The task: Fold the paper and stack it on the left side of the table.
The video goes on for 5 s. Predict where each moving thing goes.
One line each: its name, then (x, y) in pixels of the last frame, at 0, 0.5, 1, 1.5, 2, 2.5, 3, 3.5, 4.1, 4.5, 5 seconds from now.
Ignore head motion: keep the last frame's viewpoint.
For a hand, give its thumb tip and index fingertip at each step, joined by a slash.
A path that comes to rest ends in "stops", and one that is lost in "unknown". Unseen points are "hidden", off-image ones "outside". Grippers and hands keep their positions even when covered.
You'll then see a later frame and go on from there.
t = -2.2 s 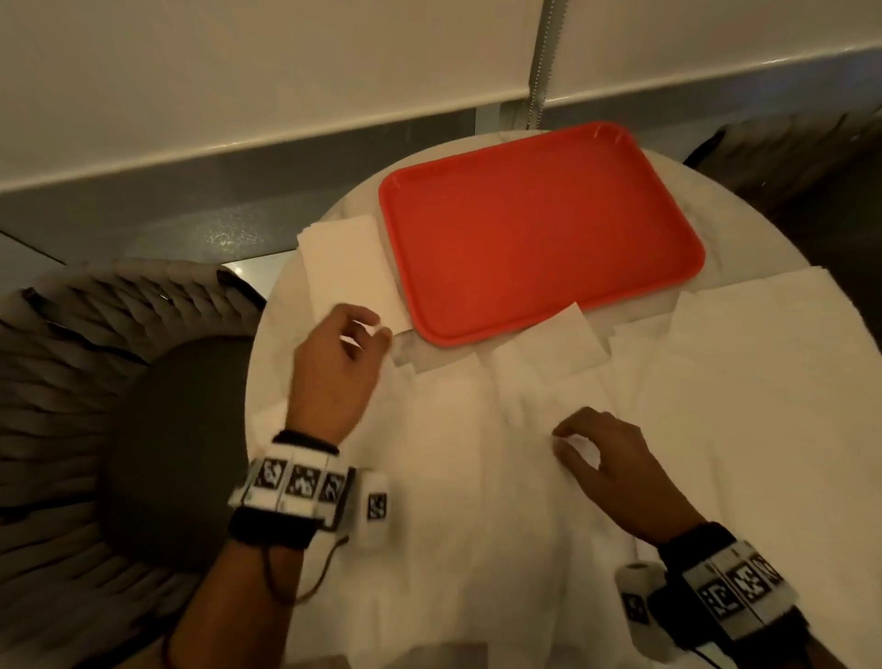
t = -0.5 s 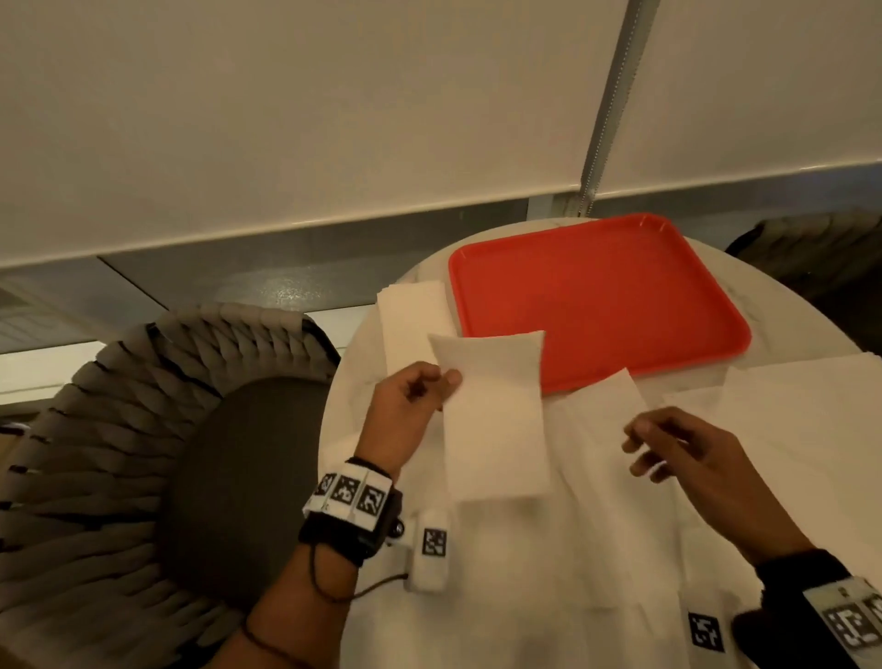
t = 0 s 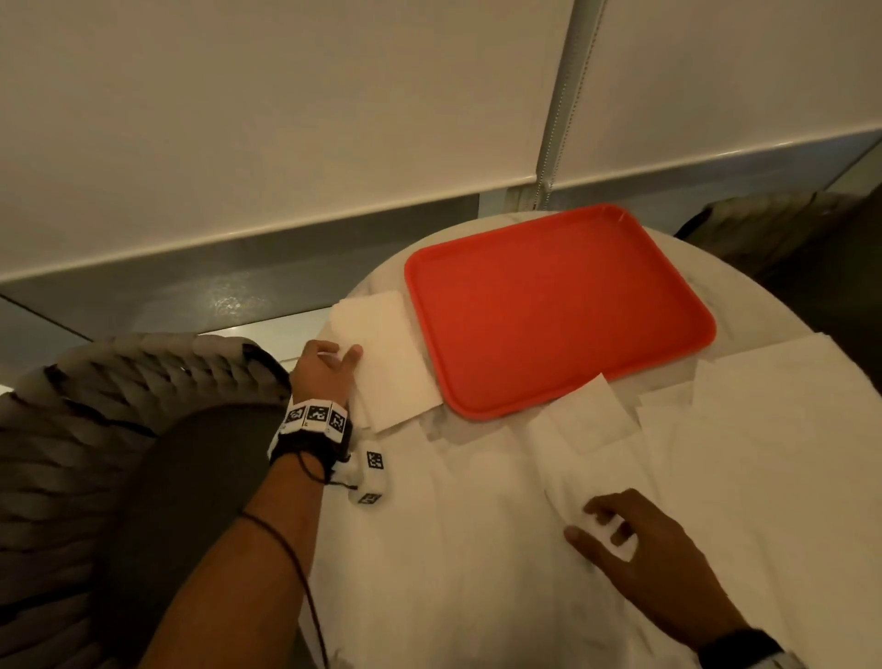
white paper napkin: (593, 448) (607, 457) (610, 514) (658, 603) (670, 589) (480, 468) (383, 361) stops
white paper napkin: hidden hidden hidden hidden hidden hidden (592, 493) (610, 509) (680, 533) (712, 585) (812, 624)
left hand: (355, 345)/(337, 350) (452, 459)/(448, 439) (640, 528)/(640, 510) (606, 577)/(620, 554) (725, 603)/(682, 571) (426, 454)/(429, 459) (349, 354)/(347, 361) (390, 419)/(382, 409) (672, 516)/(656, 480) (679, 560)/(652, 527) (876, 611)/(808, 600)
right hand: (568, 540)/(584, 523) (614, 519)/(619, 533) (668, 645)/(652, 627) (750, 590)/(695, 537) (717, 548)/(636, 529) (545, 496)/(527, 472) (568, 544)/(585, 494) (611, 504)/(621, 497) (744, 532)/(714, 515) (827, 555)/(736, 510) (860, 532)/(802, 521)

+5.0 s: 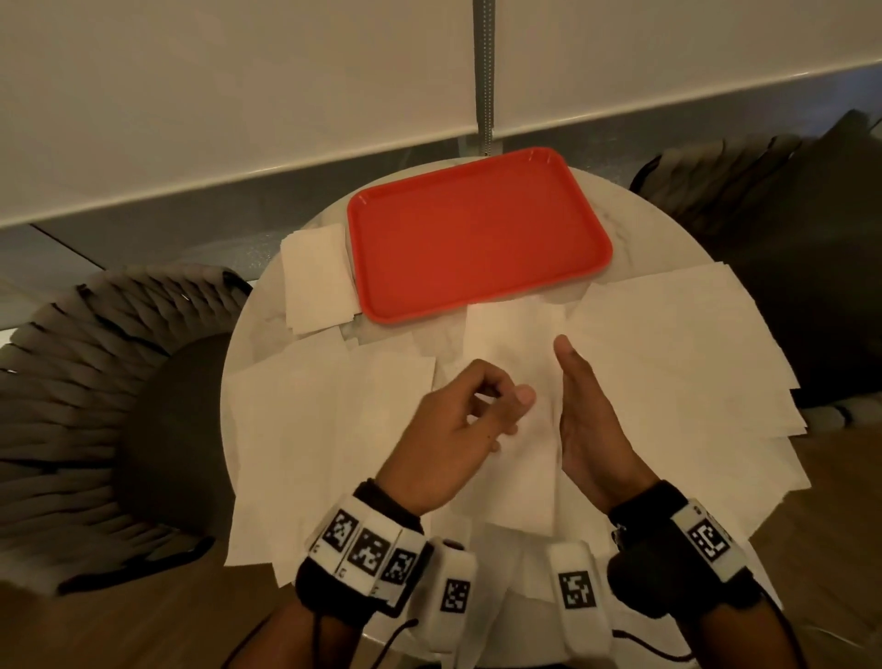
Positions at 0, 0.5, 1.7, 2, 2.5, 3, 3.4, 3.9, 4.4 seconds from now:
white paper napkin: (515, 417) (401, 370) (317, 278) (317, 278) (317, 278) (317, 278) (317, 278) (317, 278) hidden
white paper napkin: hidden hidden (387, 409) (402, 403) (428, 411) (434, 427) (414, 410) (320, 311) (329, 283)
left hand: (530, 389)/(514, 400) (360, 343)/(363, 351) (348, 381)/(346, 379) (388, 386)/(382, 386) (442, 376)/(420, 392) (448, 390)/(432, 372) (345, 357)/(351, 360) (287, 282)/(291, 291) (301, 257)/(287, 266)
right hand: (556, 349)/(515, 341) (414, 362)/(408, 347) (417, 378)/(420, 360) (412, 374)/(415, 349) (411, 431)/(435, 369) (456, 412)/(443, 374) (405, 397)/(407, 364) (367, 380)/(365, 366) (411, 411)/(423, 387)

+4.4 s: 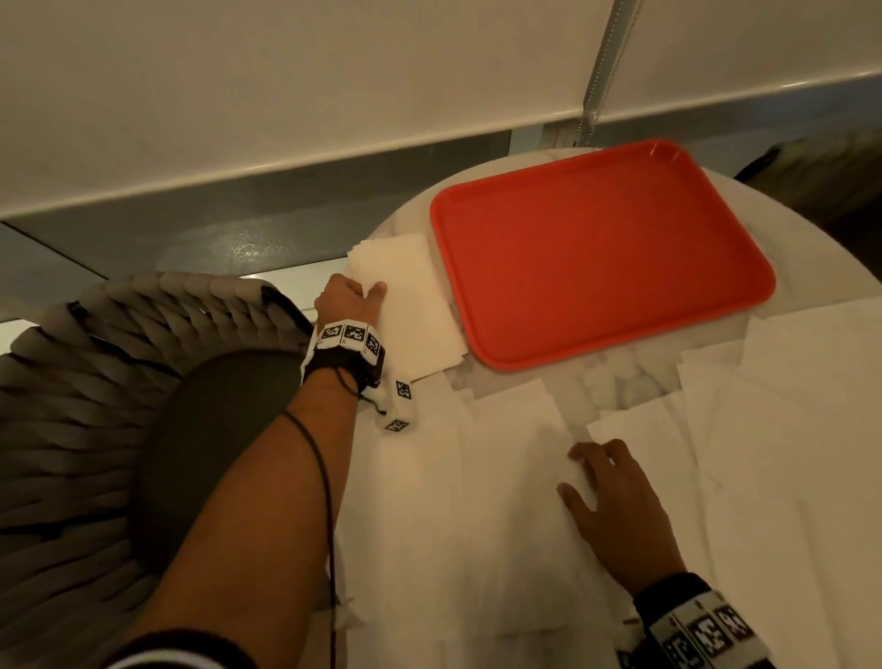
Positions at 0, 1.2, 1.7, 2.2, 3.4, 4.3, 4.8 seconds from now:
white paper napkin: hidden (608, 513) (571, 511) (554, 507) (503, 483) (405, 303) (406, 313)
white paper napkin: hidden (452, 453) (452, 453) (452, 453) (452, 453) (452, 453) (469, 469)
left hand: (381, 278)/(359, 287) (505, 533)/(495, 511) (497, 533)/(483, 513) (489, 488)/(454, 465) (435, 430)/(442, 434) (369, 275)/(352, 288) (405, 441)/(377, 419)
right hand: (559, 488)/(569, 455) (629, 495)/(636, 461) (579, 506)/(571, 455) (555, 478)/(536, 475) (505, 463)/(500, 414) (512, 462)/(534, 424) (529, 457)/(541, 435)

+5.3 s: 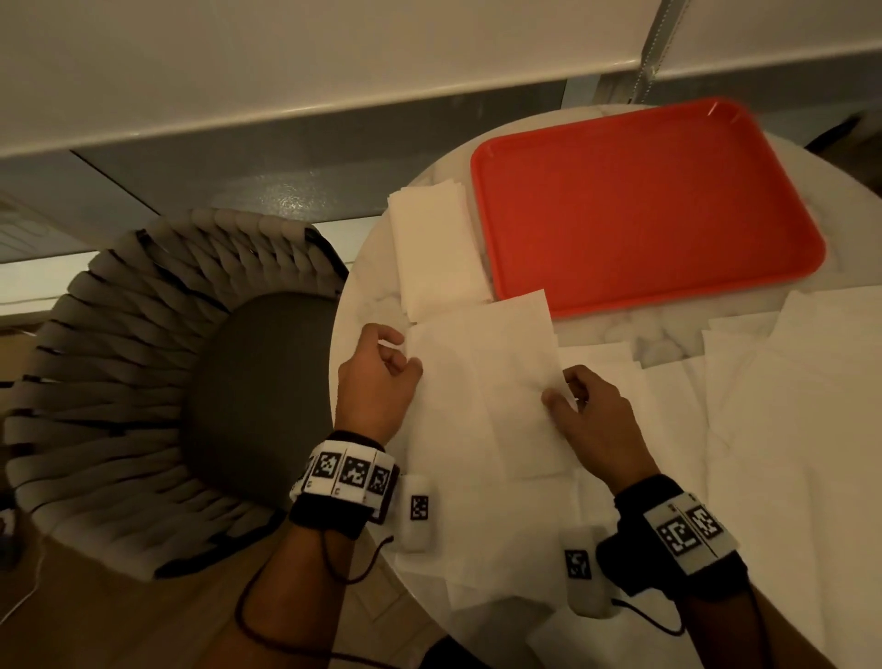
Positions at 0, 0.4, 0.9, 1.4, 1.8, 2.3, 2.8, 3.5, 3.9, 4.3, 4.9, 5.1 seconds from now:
white paper napkin: (485, 389) (506, 395) (519, 421) (531, 410) (486, 382) (440, 246) stops
white paper napkin: hidden hidden hidden hidden hidden (475, 444) (475, 444) (497, 474) (495, 474) (505, 481) (529, 450) (521, 422)
left hand: (418, 358)/(401, 339) (403, 345)/(368, 309) (463, 381)/(462, 354) (505, 381)/(511, 360) (454, 352)/(462, 358) (414, 232)/(413, 240) (443, 394)/(424, 373) (432, 440)/(417, 447) (423, 440)/(410, 445) (441, 440)/(430, 448) (495, 406)/(480, 396) (503, 407)/(502, 409)
right hand: (547, 387)/(549, 385) (588, 396)/(568, 382) (584, 413)/(561, 390) (536, 420)/(543, 375) (522, 409)/(509, 374) (506, 449)/(513, 401) (509, 440)/(510, 393) (544, 439)/(556, 409) (550, 421)/(553, 420) (546, 425)/(552, 421) (555, 408)/(556, 372) (547, 387)/(558, 344)

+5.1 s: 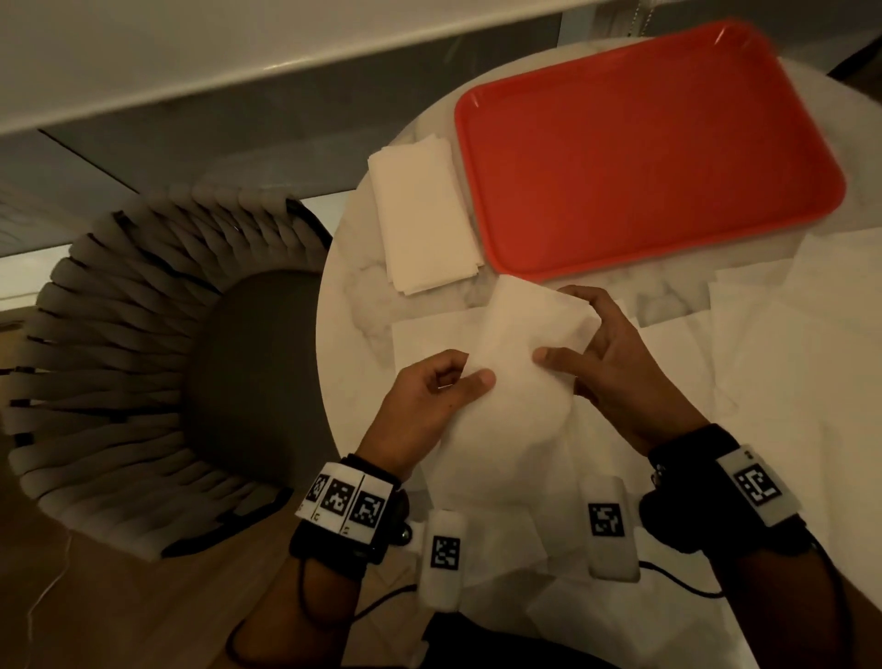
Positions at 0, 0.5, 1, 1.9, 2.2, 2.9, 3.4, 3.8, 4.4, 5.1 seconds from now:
white paper napkin: (513, 386) (496, 330) (425, 201) (426, 214) (426, 214) (426, 214) (426, 214) (426, 214) hidden hidden
white paper napkin: hidden hidden (524, 400) (524, 400) (532, 393) (558, 382) (564, 352) (540, 363) (424, 211) (430, 218)
left hand: (492, 371)/(492, 374) (464, 307)/(464, 301) (396, 192)/(389, 191) (502, 389)/(487, 361) (492, 394)/(470, 371) (509, 357)/(494, 371) (551, 309)/(555, 314) (453, 306)/(457, 320) (386, 185)/(378, 193) (457, 420)/(443, 395)
right hand: (537, 347)/(549, 301) (531, 297)/(562, 234) (550, 367)/(552, 333) (647, 410)/(653, 382) (677, 409)/(662, 395) (659, 382)/(664, 385) (604, 374)/(603, 381) (542, 356)/(553, 310) (608, 406)/(635, 375) (604, 401)/(614, 377)

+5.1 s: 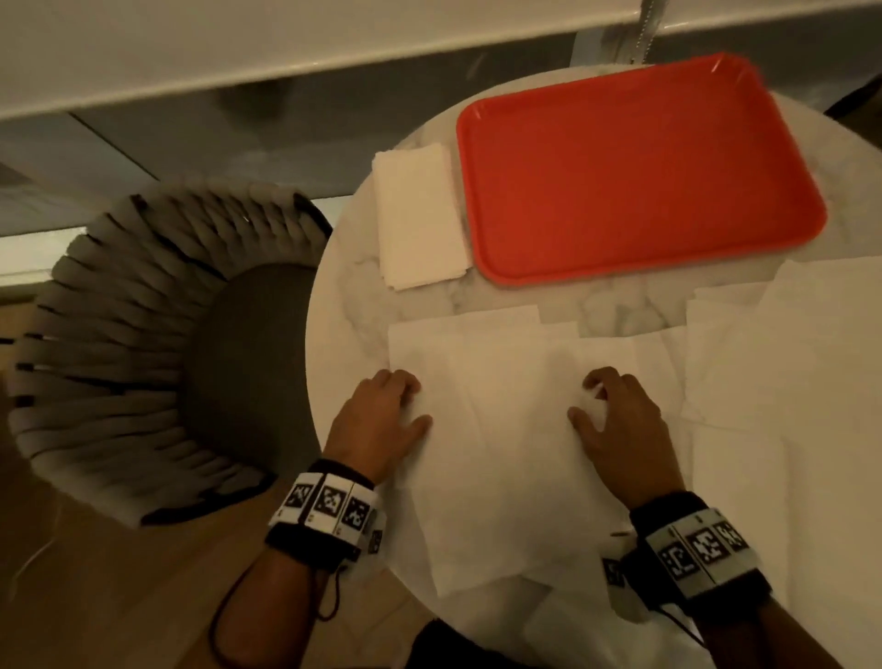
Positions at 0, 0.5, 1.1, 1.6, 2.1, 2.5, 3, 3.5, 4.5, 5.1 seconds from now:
white paper napkin: (496, 455) (497, 455) (534, 452) (531, 403) (410, 227) (420, 216) (416, 216) (416, 216) (416, 216) hidden
white paper napkin: hidden hidden hidden hidden (464, 400) (464, 400) (464, 400) (469, 402) (486, 380) (417, 204)
left hand: (431, 415)/(421, 390) (441, 413)/(434, 410) (495, 387)/(476, 375) (461, 349)/(455, 357) (376, 227)/(377, 236) (392, 206)/(379, 228) (421, 374)/(405, 349) (414, 351)/(407, 346) (456, 352)/(452, 332) (392, 203)/(391, 206)
right hand: (574, 407)/(585, 384) (545, 421)/(550, 392) (559, 421)/(541, 398) (534, 394)/(534, 358) (502, 354)/(510, 337) (502, 373)/(518, 348) (507, 373)/(525, 337) (505, 368)/(515, 342) (511, 340)/(519, 307) (520, 398)/(538, 368)

